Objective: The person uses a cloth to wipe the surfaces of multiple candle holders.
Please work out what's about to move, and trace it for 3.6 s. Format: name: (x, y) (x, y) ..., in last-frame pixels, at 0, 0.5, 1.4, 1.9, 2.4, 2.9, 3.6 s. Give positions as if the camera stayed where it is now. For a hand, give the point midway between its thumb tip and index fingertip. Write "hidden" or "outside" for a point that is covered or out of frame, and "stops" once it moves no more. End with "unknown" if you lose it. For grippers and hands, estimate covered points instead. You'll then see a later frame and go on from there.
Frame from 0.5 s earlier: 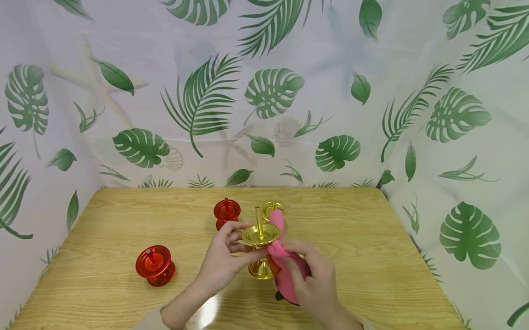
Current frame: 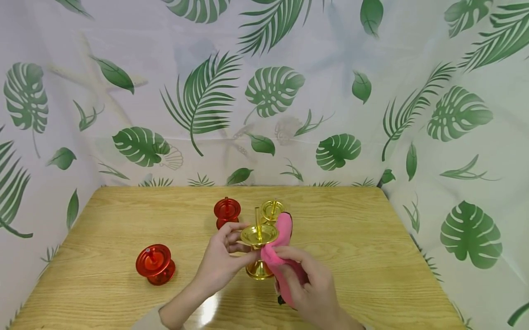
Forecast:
gold candle holder: (259, 249) (244, 251) (171, 223) (160, 216) (161, 223) (163, 227) (166, 224)
pink cloth with black trim: (282, 257) (284, 271) (308, 255) (317, 244) (321, 229) (323, 231) (323, 235)
left hand: (266, 233) (250, 235) (183, 212) (172, 206) (174, 213) (174, 218) (178, 214)
right hand: (284, 252) (291, 237) (322, 215) (333, 204) (339, 195) (345, 198) (345, 211)

